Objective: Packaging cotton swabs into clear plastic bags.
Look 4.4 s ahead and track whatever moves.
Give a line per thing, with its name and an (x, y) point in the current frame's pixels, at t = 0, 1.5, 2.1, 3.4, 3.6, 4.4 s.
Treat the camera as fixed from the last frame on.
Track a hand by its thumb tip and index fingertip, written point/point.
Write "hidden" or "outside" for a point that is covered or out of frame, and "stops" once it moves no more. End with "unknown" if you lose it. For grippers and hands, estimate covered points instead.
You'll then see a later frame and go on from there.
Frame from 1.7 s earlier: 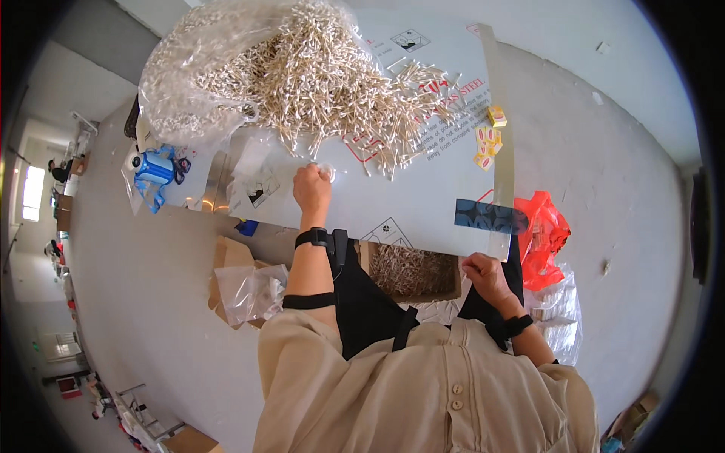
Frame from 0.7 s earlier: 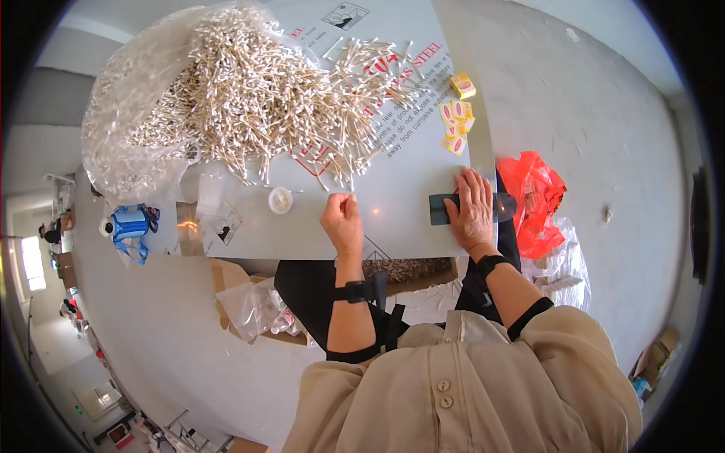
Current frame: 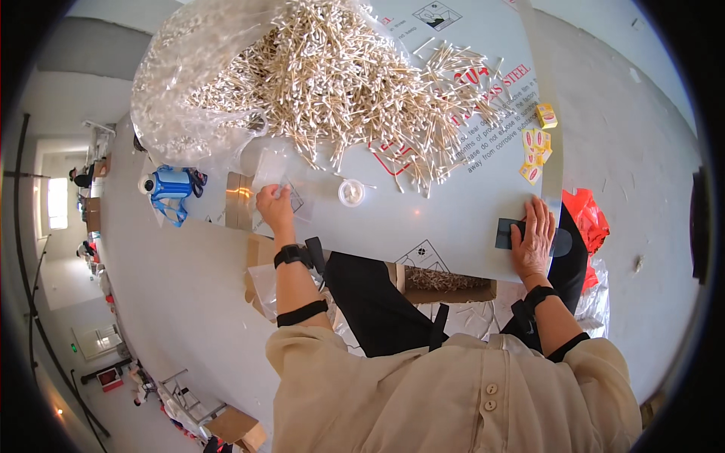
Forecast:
small clear plastic bag: (272, 176) (438, 270) (547, 280) (578, 278) (586, 244) (581, 242)
left hand: (289, 189)/(277, 189) (412, 223)/(416, 223) (515, 266)/(510, 270) (539, 252)/(547, 252) (560, 218)/(565, 217) (557, 220)/(562, 217)
right hand: (517, 227)/(530, 202) (464, 263)/(466, 241) (523, 272)/(518, 276) (548, 274)/(541, 277) (562, 253)/(552, 251) (556, 240)/(553, 241)

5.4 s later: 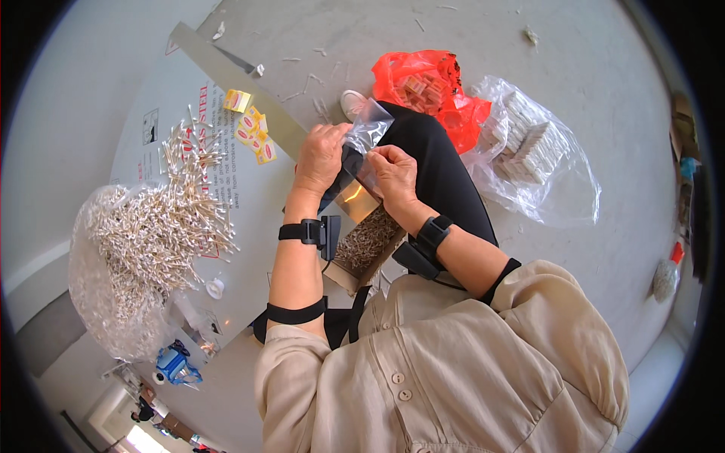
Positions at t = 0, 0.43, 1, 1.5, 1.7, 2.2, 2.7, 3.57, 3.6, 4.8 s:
small clear plastic bag: (367, 130) (366, 136) (345, 165) (354, 154) stops
small bunch of cotton swabs: hidden hidden hidden hidden hidden hidden hidden (272, 231) (276, 230) (297, 228)
left hand: (341, 138)/(350, 125) (337, 150)/(347, 136) (325, 162)/(323, 155) (326, 158)/(327, 158) (278, 201)/(276, 199) (232, 249)/(233, 255) (299, 273)/(298, 276) (273, 245)/(265, 246) (276, 244)/(267, 244) (268, 237)/(259, 234)
right hand: (368, 152)/(367, 154) (372, 155)/(370, 158) (350, 190)/(354, 188) (359, 183)/(370, 185) (368, 182)/(380, 185) (321, 215)/(315, 210) (321, 211)/(314, 203) (320, 214)/(314, 205) (320, 215)/(313, 206) (316, 221)/(301, 212)

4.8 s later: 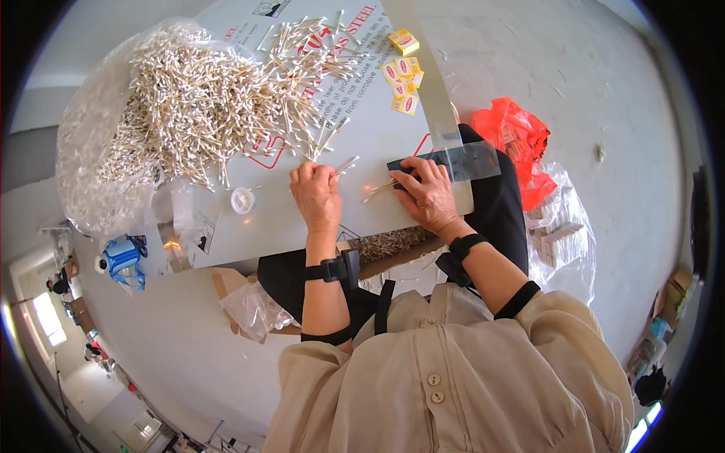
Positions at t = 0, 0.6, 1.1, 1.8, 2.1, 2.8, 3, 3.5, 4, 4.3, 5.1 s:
small bunch of cotton swabs: (379, 189) (381, 187) (379, 185) (383, 183) (382, 183) (382, 182) (382, 179) (387, 178) (392, 175) (380, 178) (380, 178)
left hand: (334, 180)/(331, 171) (334, 196)/(333, 187) (339, 172)/(340, 169) (341, 170)/(335, 173) (332, 172)/(326, 177) (334, 164)/(337, 160) (348, 164)/(353, 162) (365, 153)/(368, 152) (381, 152)/(383, 151) (324, 152)/(325, 147) (351, 144)/(350, 137)

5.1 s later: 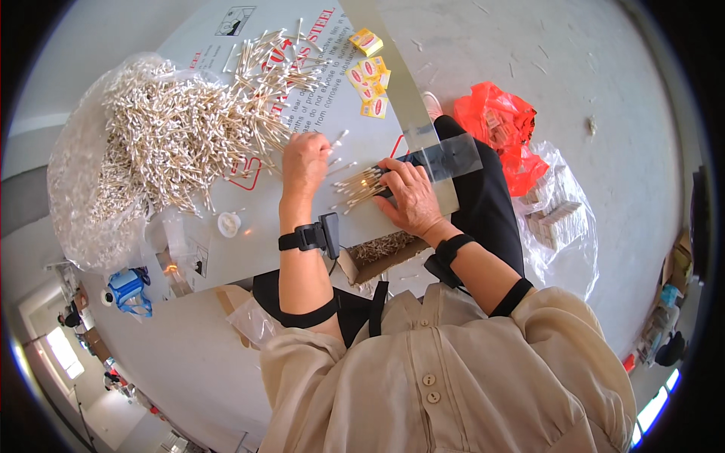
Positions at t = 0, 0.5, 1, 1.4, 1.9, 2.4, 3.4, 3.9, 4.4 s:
left hand: (328, 154)/(325, 147) (338, 168)/(340, 163) (371, 184)/(344, 149) (341, 194)/(310, 170) (332, 181)/(313, 157) (367, 204)/(351, 172) (382, 219)/(358, 181) stops
right hand: (381, 201)/(387, 185) (381, 201)/(386, 184) (392, 184)/(394, 173) (393, 166)/(389, 149) (386, 157)/(379, 143) (390, 160)/(382, 151) (388, 186)/(386, 183) stops

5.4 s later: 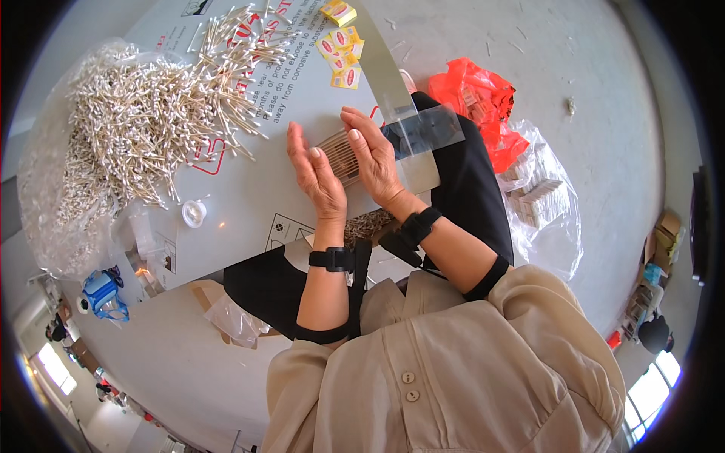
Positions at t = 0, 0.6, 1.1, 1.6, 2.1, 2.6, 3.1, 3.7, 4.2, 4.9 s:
left hand: (312, 149)/(292, 125) (292, 153)/(287, 128) (293, 167)/(280, 139) (320, 184)/(299, 162) (317, 176)/(315, 172) (321, 172)/(321, 168) (310, 176)/(310, 174) (319, 175)/(318, 172) (317, 179)/(313, 179) (341, 187)/(316, 141)
right hand: (350, 130)/(343, 115) (352, 132)/(344, 117) (354, 131)/(345, 117) (370, 138)/(367, 132) (375, 180)/(378, 177) (376, 180)/(378, 177) (369, 156)/(371, 156) (364, 159)/(370, 159) (364, 176)/(364, 170) (371, 166)/(371, 155)

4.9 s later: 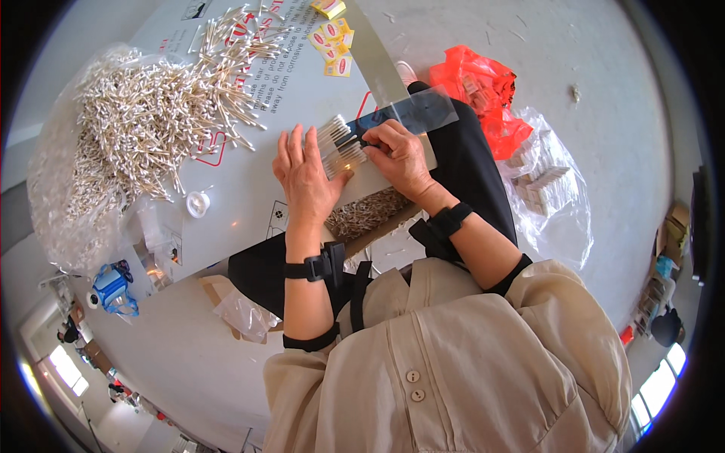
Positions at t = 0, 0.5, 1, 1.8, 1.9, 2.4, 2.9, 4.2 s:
left hand: (342, 174)/(314, 128) (293, 150)/(273, 133) (321, 162)/(289, 134) (295, 147)/(276, 125) (292, 145)/(278, 122) (280, 156)/(271, 131) (322, 173)/(287, 148) unknown
right hand: (369, 151)/(369, 140) (349, 114)/(343, 98) (365, 117)/(355, 103) (348, 112)/(340, 100) (345, 116)/(338, 104) (358, 114)/(350, 103) (385, 136)/(382, 131) (368, 147)/(368, 146)

